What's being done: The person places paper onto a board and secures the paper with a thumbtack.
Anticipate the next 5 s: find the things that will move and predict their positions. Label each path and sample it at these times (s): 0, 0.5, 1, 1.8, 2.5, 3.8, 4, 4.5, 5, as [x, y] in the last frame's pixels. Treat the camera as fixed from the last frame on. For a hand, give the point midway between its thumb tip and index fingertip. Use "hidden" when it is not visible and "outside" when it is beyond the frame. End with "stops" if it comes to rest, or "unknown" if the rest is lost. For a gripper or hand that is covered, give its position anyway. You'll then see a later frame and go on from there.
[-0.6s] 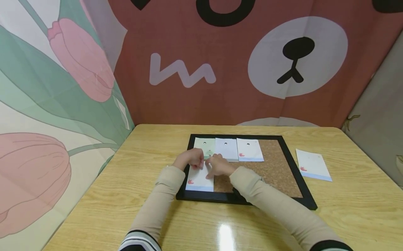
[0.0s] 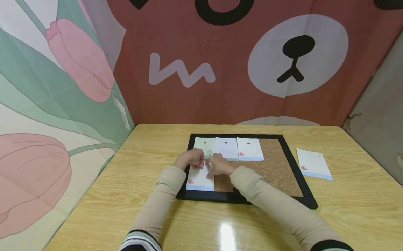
right hand: [207, 172] [208, 173] [207, 172] [207, 173] [207, 172] [234, 155] [245, 153] [261, 153] [280, 153]

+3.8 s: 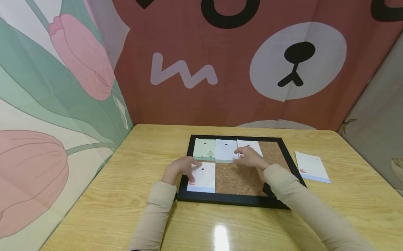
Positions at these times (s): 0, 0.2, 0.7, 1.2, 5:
right hand: [236, 157] [246, 155] [262, 155] [280, 156] unknown

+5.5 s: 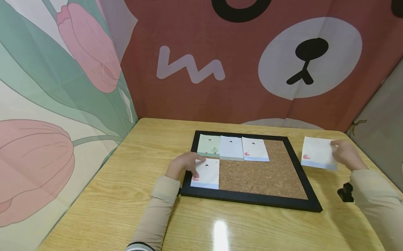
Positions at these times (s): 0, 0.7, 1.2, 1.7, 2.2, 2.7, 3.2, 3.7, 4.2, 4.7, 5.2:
white note paper with red motif and blue border: hidden [294, 153] [281, 157] [271, 161] [261, 163] [254, 164] [248, 166] [238, 172] [234, 174] stops

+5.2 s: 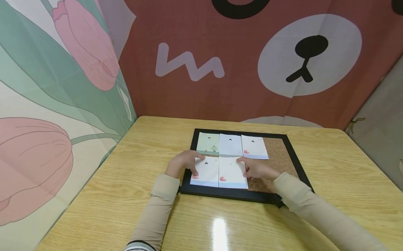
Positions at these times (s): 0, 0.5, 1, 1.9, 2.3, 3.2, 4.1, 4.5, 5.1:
small metal thumbtack: hidden hidden hidden hidden hidden [171, 163] [171, 165] [177, 162] [191, 159]

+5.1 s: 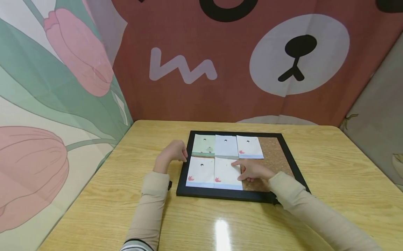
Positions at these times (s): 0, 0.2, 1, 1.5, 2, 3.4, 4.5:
small metal thumbtack: [186, 161] [191, 158] [214, 157] [223, 160] [226, 164] stops
left hand: [187, 160] [193, 159] [214, 158] [223, 160] [226, 162] stops

